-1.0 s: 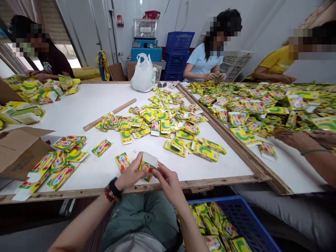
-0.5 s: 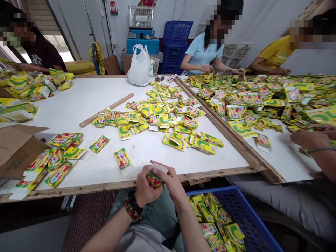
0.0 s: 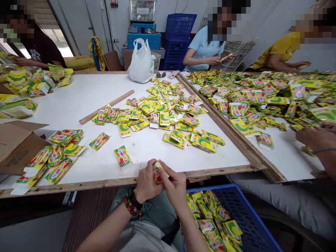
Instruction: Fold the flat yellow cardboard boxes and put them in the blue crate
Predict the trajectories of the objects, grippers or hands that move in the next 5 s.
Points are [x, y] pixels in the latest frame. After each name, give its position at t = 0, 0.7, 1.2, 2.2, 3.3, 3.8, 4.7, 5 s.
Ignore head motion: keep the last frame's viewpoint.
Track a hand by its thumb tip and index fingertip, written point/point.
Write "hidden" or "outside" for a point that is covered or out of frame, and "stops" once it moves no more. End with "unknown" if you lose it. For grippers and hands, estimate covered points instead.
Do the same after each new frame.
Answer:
yellow cardboard box: [158, 173] [158, 186] hidden hidden hidden hidden hidden hidden
yellow cardboard box: [99, 141] [99, 141] [122, 143] [162, 176] hidden hidden hidden hidden
yellow cardboard box: [123, 156] [123, 156] [123, 156] [123, 156] [154, 172] [161, 178] stops
left hand: [163, 177]/[157, 162] [157, 180]/[153, 158] [128, 145]/[120, 136] unknown
right hand: [158, 169]/[157, 161] [167, 180]/[162, 171] [158, 172]/[154, 163] [156, 174]/[153, 162] [157, 169]/[151, 160] [162, 174]/[159, 165] [164, 176]/[161, 166] [162, 174]/[159, 164]

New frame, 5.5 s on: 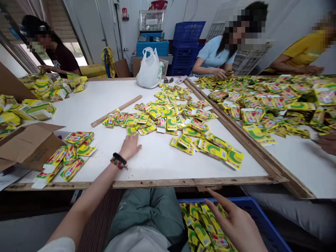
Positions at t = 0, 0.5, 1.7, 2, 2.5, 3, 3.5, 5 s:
yellow cardboard box: [132, 131] [162, 165] [174, 184] [172, 183] hidden hidden hidden hidden
yellow cardboard box: hidden [185, 144] [185, 144] [185, 144] [185, 144] [184, 143] [167, 160] [177, 180]
yellow cardboard box: hidden [181, 148] [181, 148] [181, 148] [181, 148] [176, 147] [164, 173] [164, 173]
left hand: [142, 148]/[143, 139] [163, 164]/[161, 155] [178, 188]/[174, 175] [175, 185]/[171, 176] [181, 185]/[182, 181] [176, 176]/[178, 174] [166, 170]/[162, 152] [187, 189]/[176, 165]
right hand: [202, 198]/[201, 189] [159, 173]/[158, 159] [173, 178]/[170, 168] [169, 178]/[166, 166] [183, 201]/[191, 181] [182, 150]/[185, 139] [180, 166]/[174, 162] [177, 175]/[174, 166]

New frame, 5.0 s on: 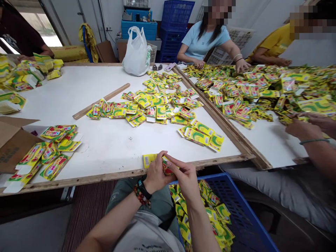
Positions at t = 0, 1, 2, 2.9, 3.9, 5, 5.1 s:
yellow cardboard box: [150, 160] [150, 160] [154, 155] [164, 166] hidden hidden hidden
yellow cardboard box: hidden hidden [166, 137] [166, 137] [166, 137] [159, 165] [158, 166]
left hand: [175, 173]/[165, 152] [171, 172]/[169, 153] [152, 156]/[154, 153] [166, 169]/[159, 158] [158, 160]/[155, 150] [165, 172]/[159, 152] [166, 173]/[161, 153]
right hand: [166, 161]/[163, 153] [176, 172]/[174, 163] [179, 168]/[180, 161] [161, 163]/[160, 152] [171, 159]/[179, 150] [157, 164]/[156, 155] [159, 161]/[156, 153]

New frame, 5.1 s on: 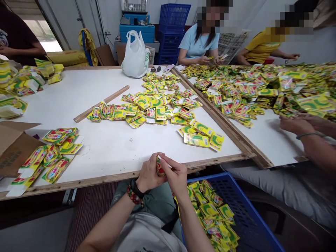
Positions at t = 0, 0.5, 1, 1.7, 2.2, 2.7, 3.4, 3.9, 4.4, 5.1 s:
yellow cardboard box: [160, 167] [161, 166] [199, 171] [204, 189] hidden hidden hidden hidden hidden hidden
yellow cardboard box: [196, 140] [196, 140] [196, 140] [196, 140] [183, 142] [167, 166] [161, 165] [203, 193] hidden hidden
yellow cardboard box: hidden hidden hidden hidden hidden hidden hidden hidden [110, 121] [150, 160]
left hand: [167, 173]/[162, 154] [164, 170]/[162, 156] [179, 182]/[171, 156] [189, 192]/[180, 159] [174, 168]/[164, 145] [168, 171]/[165, 154] [165, 171]/[160, 154] [127, 125]/[122, 116] [116, 123]/[112, 121] [160, 165]/[145, 148]
right hand: [160, 161]/[157, 154] [155, 165]/[154, 153] [197, 173]/[204, 155] [194, 179]/[192, 167] [181, 154]/[178, 138] [171, 160]/[161, 157] [160, 158]/[156, 152] [197, 182]/[195, 174] [179, 169]/[176, 163] [155, 161]/[153, 157]

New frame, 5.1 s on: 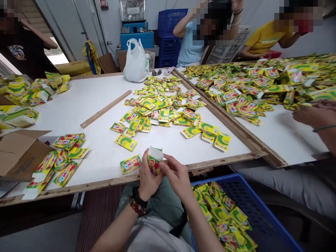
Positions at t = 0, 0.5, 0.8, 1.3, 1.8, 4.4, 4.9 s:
yellow cardboard box: [154, 162] [159, 167] [160, 168] [198, 182] hidden hidden hidden
yellow cardboard box: [131, 164] [131, 164] [131, 164] [135, 161] [154, 168] hidden hidden
left hand: [164, 166]/[148, 150] [166, 173]/[157, 156] [167, 174]/[157, 156] [147, 169]/[144, 151] [161, 173]/[147, 157] unknown
right hand: [159, 163]/[157, 159] [156, 168]/[154, 158] [161, 163]/[157, 155] [187, 178]/[185, 168] [157, 161]/[147, 160] unknown

